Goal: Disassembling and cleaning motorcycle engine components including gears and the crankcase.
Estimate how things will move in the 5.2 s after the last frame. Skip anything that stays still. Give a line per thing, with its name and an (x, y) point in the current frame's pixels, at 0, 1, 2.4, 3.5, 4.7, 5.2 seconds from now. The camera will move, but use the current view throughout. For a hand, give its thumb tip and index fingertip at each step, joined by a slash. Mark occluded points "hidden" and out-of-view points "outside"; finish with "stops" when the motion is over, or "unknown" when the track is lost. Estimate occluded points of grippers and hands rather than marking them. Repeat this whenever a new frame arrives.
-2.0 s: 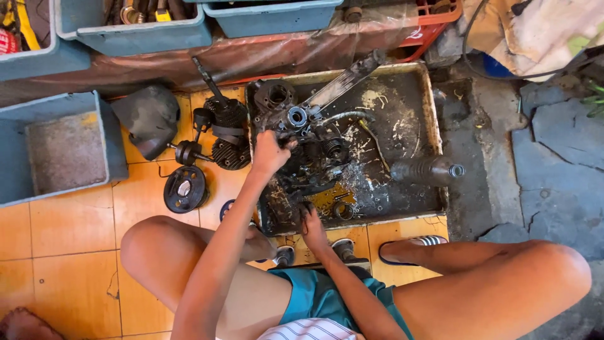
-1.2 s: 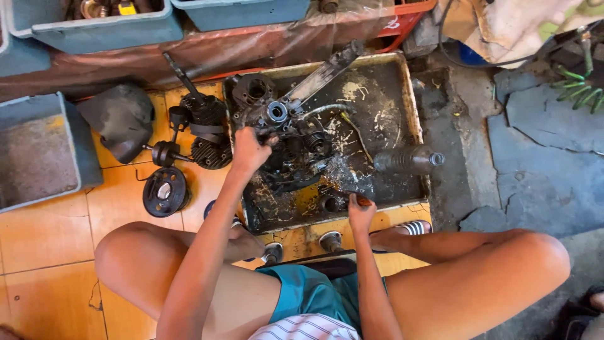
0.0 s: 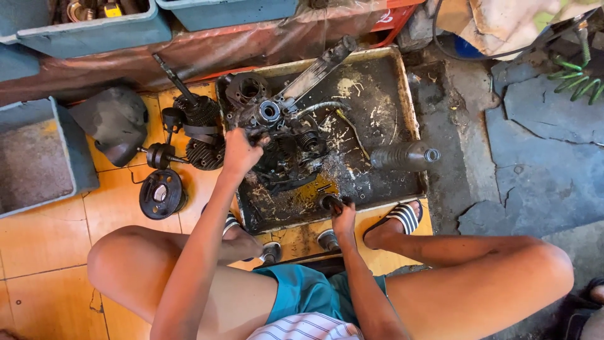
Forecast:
cleaning brush with orange handle: (337, 205) (332, 205) (290, 183) (275, 183) (281, 183) (286, 178)
right hand: (332, 207)/(336, 206) (326, 207)/(328, 209) (286, 189)/(287, 181) (274, 183)/(274, 170) (276, 183)/(277, 172) (284, 182)/(286, 165)

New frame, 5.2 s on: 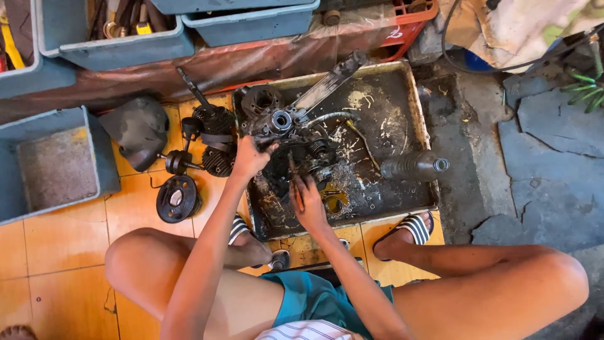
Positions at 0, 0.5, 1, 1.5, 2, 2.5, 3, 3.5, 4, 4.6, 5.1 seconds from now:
cleaning brush with orange handle: (295, 184) (300, 184) (304, 186) (313, 188) (311, 188) (350, 206) (337, 211) (340, 206) (286, 188) (296, 189) (294, 184)
left hand: (278, 150)/(273, 146) (279, 149)/(270, 157) (280, 144)/(267, 156) (278, 147)/(264, 160) (277, 147)/(266, 159) (276, 150)/(272, 150) (275, 151)/(270, 154) (276, 150)/(269, 155) (277, 146)/(267, 156) (272, 147)/(260, 157) (273, 144)/(261, 154)
right hand: (293, 188)/(295, 171) (296, 195)/(298, 178) (302, 195)/(304, 178) (311, 194)/(312, 181) (307, 189)/(309, 176) (345, 205)/(348, 212) (336, 215)/(339, 220) (330, 206)/(335, 212) (279, 190)/(280, 180) (292, 191)/(291, 182) (295, 189)/(294, 183)

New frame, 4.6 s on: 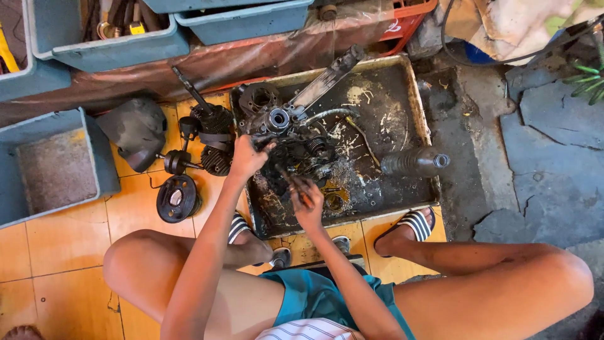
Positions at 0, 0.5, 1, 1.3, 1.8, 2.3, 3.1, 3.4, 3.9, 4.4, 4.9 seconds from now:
cleaning brush with orange handle: (295, 187) (294, 182) (290, 183) (301, 174) (297, 173) (294, 183) (301, 176) (290, 182) (306, 169) (288, 176) (295, 174)
right hand: (291, 189)/(291, 180) (295, 187)/(293, 181) (295, 187)/(296, 189) (305, 182)/(305, 178) (300, 176)/(301, 181) (297, 186)/(304, 193) (302, 180)/(312, 185) (299, 185)/(301, 190) (311, 174)/(311, 173) (297, 179)/(301, 181) (306, 179)/(307, 180)

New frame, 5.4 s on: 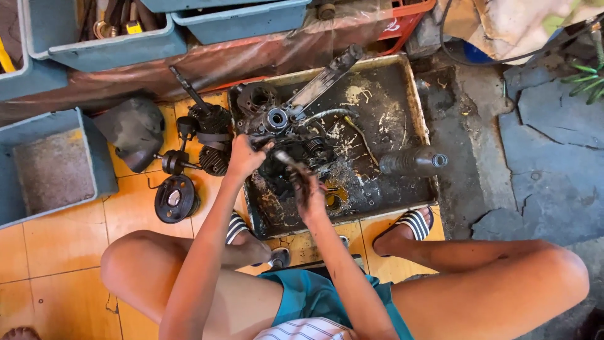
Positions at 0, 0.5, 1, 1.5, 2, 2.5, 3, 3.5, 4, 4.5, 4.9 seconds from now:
cleaning brush with orange handle: (297, 168) (341, 182) (345, 202) (341, 205) (303, 180) (307, 185) (299, 191) (302, 192) (301, 188) (295, 186) (305, 187)
left hand: (272, 148)/(261, 156) (276, 145)/(267, 149) (275, 146)/(267, 146) (274, 144)/(265, 153) (275, 144)/(266, 155) (276, 149)/(270, 147) (274, 145)/(266, 154) stops
right hand: (306, 172)/(308, 178) (341, 190)/(345, 189) (335, 206)/(340, 207) (336, 207)/(340, 213) (302, 181)/(299, 176) (302, 187)/(303, 181) (295, 192)/(295, 186) (297, 191)/(298, 186) (296, 187)/(294, 186) (297, 190)/(296, 197) (299, 186)/(302, 191)

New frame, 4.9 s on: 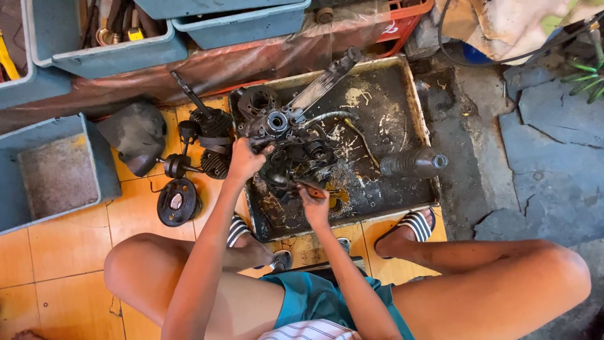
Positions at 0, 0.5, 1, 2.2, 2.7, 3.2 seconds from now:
cleaning brush with orange handle: (304, 189) (309, 194) (314, 200) (320, 187) (316, 188) (303, 194)
right hand: (298, 188)/(301, 192) (305, 192)/(311, 201) (306, 199)/(305, 204) (314, 183)/(315, 180) (311, 185)/(312, 181) (299, 195)/(301, 184)

